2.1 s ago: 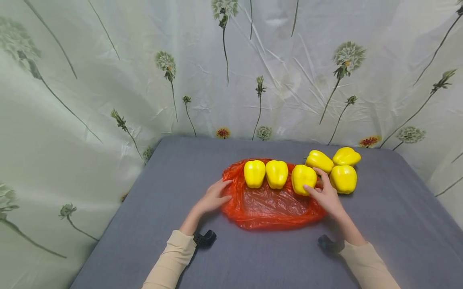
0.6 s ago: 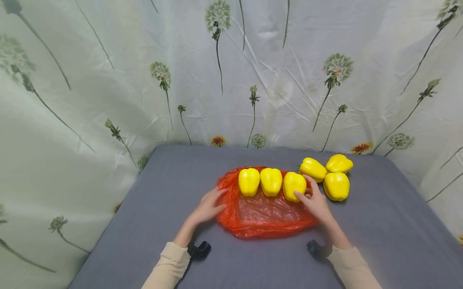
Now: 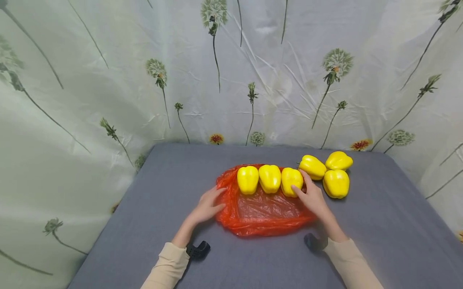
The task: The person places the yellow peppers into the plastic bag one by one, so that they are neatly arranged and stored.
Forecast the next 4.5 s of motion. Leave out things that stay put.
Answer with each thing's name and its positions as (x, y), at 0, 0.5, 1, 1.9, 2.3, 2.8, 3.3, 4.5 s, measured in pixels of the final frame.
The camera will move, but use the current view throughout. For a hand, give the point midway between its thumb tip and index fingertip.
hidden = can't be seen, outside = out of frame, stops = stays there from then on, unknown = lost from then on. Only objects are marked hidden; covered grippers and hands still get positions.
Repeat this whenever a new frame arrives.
right hand: (296, 178) (298, 178) (308, 176) (344, 171) (355, 172) (348, 176) (343, 177) (342, 174)

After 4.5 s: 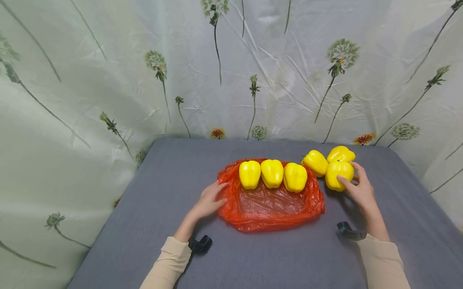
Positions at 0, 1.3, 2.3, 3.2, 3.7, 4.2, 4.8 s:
yellow bell pepper: (339, 176) (321, 171) (299, 176) (273, 193) (262, 200) (254, 202) (250, 201)
right hand: (346, 169) (328, 165) (305, 171) (276, 187) (263, 194) (255, 196) (251, 195)

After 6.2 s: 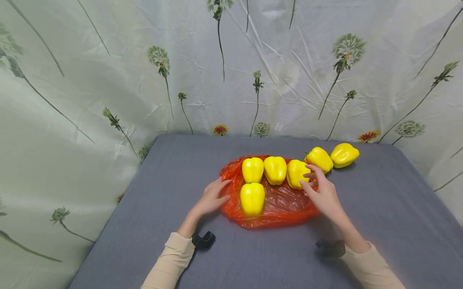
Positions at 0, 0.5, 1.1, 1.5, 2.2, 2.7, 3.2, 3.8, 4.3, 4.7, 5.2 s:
yellow bell pepper: (319, 160) (319, 160) (319, 160) (318, 160) (318, 162) (320, 165) (323, 168) (328, 168) (327, 167) (322, 170) (314, 177)
right hand: (302, 174) (323, 163) (329, 156) (323, 152) (318, 153) (321, 156) (325, 160) (333, 161) (333, 160) (328, 162) (318, 170)

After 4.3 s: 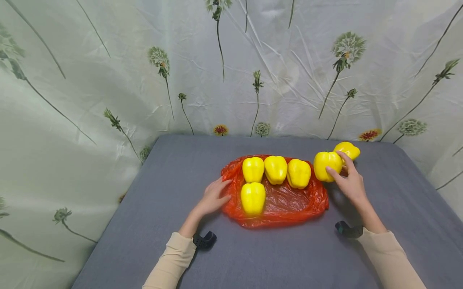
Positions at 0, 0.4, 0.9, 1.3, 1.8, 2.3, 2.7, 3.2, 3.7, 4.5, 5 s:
yellow bell pepper: (328, 166) (322, 169) (314, 176) (307, 182) (292, 192) (285, 198) (283, 200) (280, 200) stops
right hand: (333, 159) (328, 161) (319, 169) (311, 175) (296, 185) (286, 191) (282, 192) (282, 198) (281, 197) (286, 197) (305, 188)

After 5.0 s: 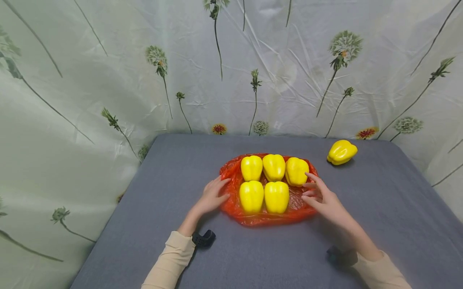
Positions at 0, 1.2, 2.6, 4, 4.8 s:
right hand: (303, 186) (347, 158) (352, 151) (342, 152) (344, 155)

